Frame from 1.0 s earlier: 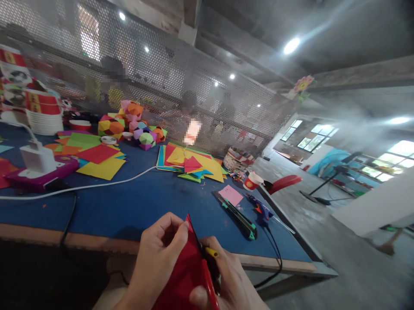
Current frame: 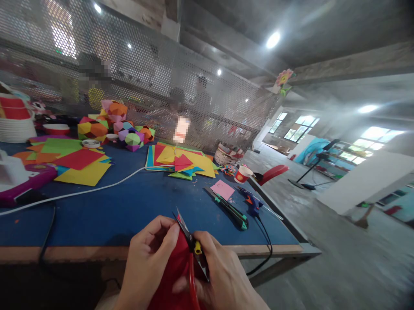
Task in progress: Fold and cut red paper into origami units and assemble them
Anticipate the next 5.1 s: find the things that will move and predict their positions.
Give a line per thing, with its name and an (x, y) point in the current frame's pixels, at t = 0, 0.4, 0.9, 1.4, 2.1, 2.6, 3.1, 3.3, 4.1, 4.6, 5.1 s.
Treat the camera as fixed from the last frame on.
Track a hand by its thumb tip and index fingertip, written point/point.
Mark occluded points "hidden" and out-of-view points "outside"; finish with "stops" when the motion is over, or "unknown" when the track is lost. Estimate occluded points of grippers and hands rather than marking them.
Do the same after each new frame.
red paper sheet: (176, 271) (175, 272) (173, 272) (174, 273) (174, 273) (179, 275) (166, 262) (155, 239) (143, 205) (143, 204) (154, 208)
red and yellow scissors: (193, 252) (193, 249) (193, 248) (194, 249) (195, 251) (204, 242) (232, 192) stops
left hand: (180, 226)/(179, 238) (180, 227)/(180, 232) (179, 226)/(179, 231) (181, 226)/(180, 232) (183, 225)/(182, 233) (183, 225)/(179, 235) (164, 211)/(156, 210) (121, 182)/(118, 176) (142, 226)/(146, 225) (148, 223)/(152, 223) (170, 233)/(177, 233)
right hand: (176, 273)/(189, 246) (172, 279)/(190, 242) (174, 272)/(190, 245) (180, 268)/(189, 245) (195, 263)/(188, 246) (197, 250)/(196, 242) (228, 192)/(230, 186) (226, 190)/(230, 186) (181, 239)/(181, 214) (188, 236)/(184, 215) (189, 249)/(181, 232)

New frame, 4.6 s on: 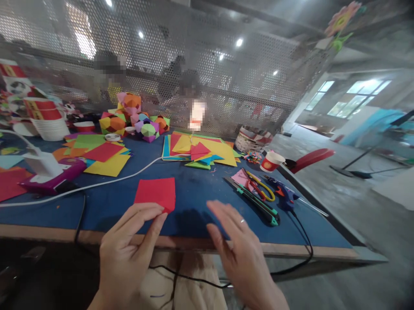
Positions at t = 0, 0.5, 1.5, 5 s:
red paper sheet: (156, 195) (168, 199) (186, 212) (179, 205)
left hand: (162, 215)/(166, 216) (186, 226)/(194, 227) (173, 226)/(178, 218) (165, 223)/(183, 213)
right hand: (207, 230)/(201, 208) (208, 244)/(198, 226) (212, 230)/(195, 217) (194, 204)/(201, 194)

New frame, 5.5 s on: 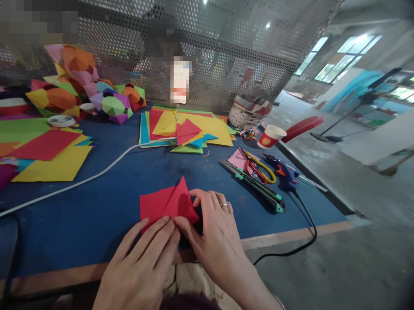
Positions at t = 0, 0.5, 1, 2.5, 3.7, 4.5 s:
red paper sheet: (167, 205) (167, 206) (165, 207) (167, 213) (178, 211) (180, 204)
green and black utility knife: (256, 187) (256, 187) (256, 187) (256, 187) (249, 181) (243, 222)
left hand: (163, 264)/(179, 233) (145, 264)/(180, 234) (145, 263)/(179, 234) (146, 264)/(156, 245) (180, 218)/(176, 192) (194, 204)/(185, 181)
right hand: (180, 213)/(189, 198) (197, 212)/(196, 195) (192, 245)/(171, 222) (196, 251)/(195, 219) (256, 188)/(258, 175) (257, 236)/(244, 213)

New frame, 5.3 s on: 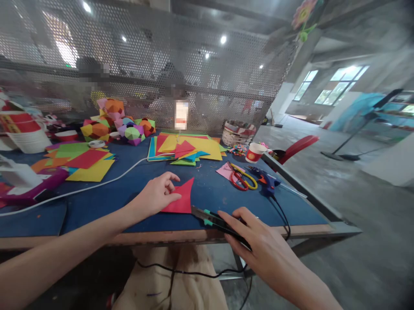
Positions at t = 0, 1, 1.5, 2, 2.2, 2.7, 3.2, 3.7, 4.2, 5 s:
green and black utility knife: (221, 224) (220, 226) (214, 226) (211, 228) (209, 228) (203, 228) (197, 227) (192, 227) (186, 228) (181, 229)
left hand: (181, 195)/(179, 184) (184, 205)/(197, 198) (184, 205)/(197, 198) unknown
right hand: (229, 233)/(218, 214) (225, 234)/(216, 216) (220, 237)/(213, 217) (216, 236)/(208, 218) (214, 236)/(206, 218) (209, 236)/(201, 219) (204, 236)/(196, 219) (198, 235)/(190, 218) (194, 238)/(185, 220) (188, 240)/(179, 222)

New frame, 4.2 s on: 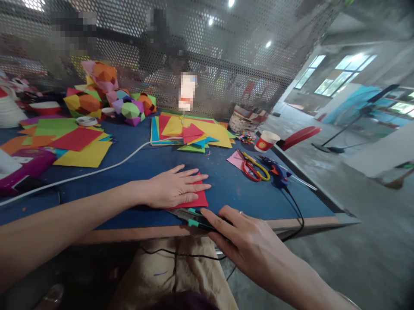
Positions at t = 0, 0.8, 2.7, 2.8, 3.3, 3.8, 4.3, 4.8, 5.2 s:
red paper sheet: (192, 195) hidden (183, 188) (182, 180) (160, 144) hidden hidden hidden (63, 132)
green and black utility knife: (202, 221) (196, 222) (256, 180) stops
right hand: (212, 232)/(201, 213) (206, 235)/(195, 216) (190, 185)/(185, 170) (189, 178)/(187, 164) (190, 153)/(189, 149) (191, 154)/(190, 148) (191, 155)/(189, 149) (191, 157)/(188, 150) (195, 153)/(193, 147)

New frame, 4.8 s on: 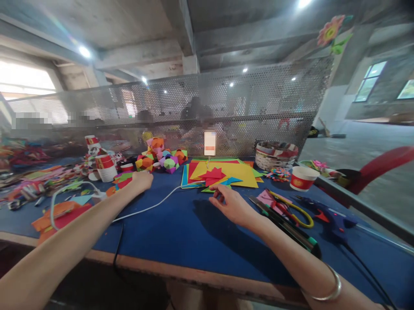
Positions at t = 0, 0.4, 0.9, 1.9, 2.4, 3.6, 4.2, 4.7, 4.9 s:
bunch of folded papers with red on top: (214, 178) (214, 178) (217, 177) (212, 182) (209, 188) (207, 192) (206, 192) (205, 198) (205, 196)
right hand: (210, 198)/(208, 191) (215, 194)/(213, 189) (216, 193)/(218, 188) (220, 191)/(222, 186) (216, 197)/(217, 192) (210, 191)/(210, 187) (208, 198)/(209, 192) (208, 195)/(209, 190) (208, 194)/(208, 188)

